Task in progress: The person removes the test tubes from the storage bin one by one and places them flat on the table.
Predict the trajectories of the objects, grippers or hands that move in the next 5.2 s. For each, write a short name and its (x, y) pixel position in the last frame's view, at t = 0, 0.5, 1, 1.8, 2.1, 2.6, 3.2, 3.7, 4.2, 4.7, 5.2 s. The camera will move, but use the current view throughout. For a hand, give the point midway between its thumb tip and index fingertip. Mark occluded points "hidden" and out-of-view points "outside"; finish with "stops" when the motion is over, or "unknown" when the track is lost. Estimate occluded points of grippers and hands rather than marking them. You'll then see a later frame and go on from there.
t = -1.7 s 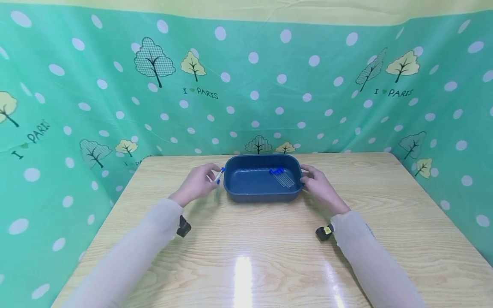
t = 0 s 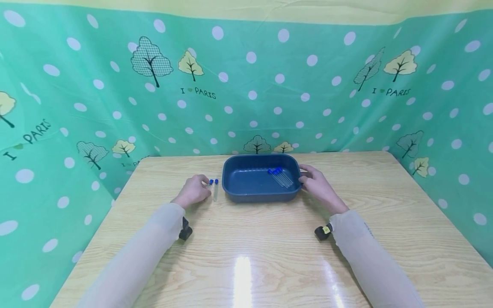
left hand: (205, 188) (205, 189) (205, 188) (206, 187) (206, 184) (214, 175) (227, 169) (237, 170) (248, 174) (255, 177) (263, 177)

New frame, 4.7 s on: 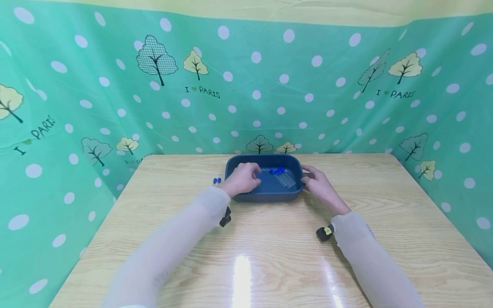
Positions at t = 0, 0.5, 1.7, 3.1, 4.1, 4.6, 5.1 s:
left hand: (258, 177) (265, 177) (273, 179) (277, 182) (277, 184) stops

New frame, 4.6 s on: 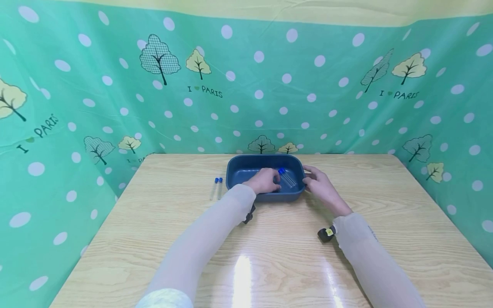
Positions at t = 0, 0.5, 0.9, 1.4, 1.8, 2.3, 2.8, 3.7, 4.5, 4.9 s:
clear test tube with blue cap: (280, 181) (280, 180) (278, 180) (273, 177) (271, 176) (270, 176) (268, 176) (261, 174) (252, 173) (247, 172)
left hand: (278, 186) (277, 186) (274, 185) (271, 179) (268, 179) (267, 180) (266, 179) (259, 176) (250, 175) (245, 175)

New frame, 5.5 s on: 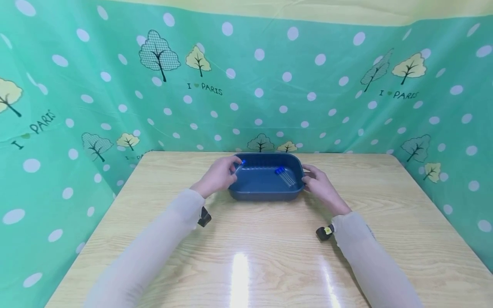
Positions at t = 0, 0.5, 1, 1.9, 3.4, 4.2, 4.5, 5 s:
clear test tube with blue cap: (238, 169) (230, 169) (223, 171) (209, 181) (205, 187) stops
left hand: (235, 170) (227, 170) (219, 172) (206, 180) (202, 185) stops

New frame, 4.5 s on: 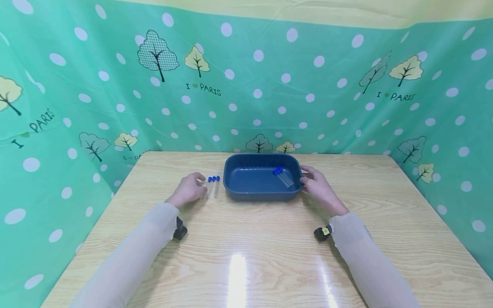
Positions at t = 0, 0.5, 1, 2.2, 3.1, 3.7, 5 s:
left hand: (201, 185) (201, 185) (202, 184) (214, 176) (231, 172) (241, 172) (258, 175)

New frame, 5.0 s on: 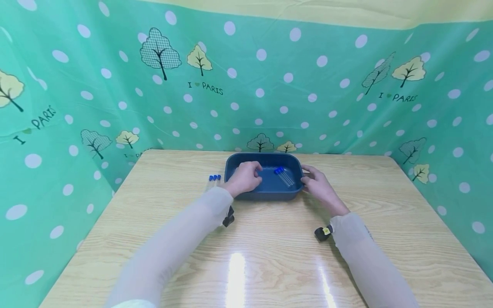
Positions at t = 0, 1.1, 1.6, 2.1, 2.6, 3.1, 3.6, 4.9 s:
left hand: (259, 174) (273, 178) (278, 180) (280, 183) (282, 183) (282, 184) (282, 185) (274, 183)

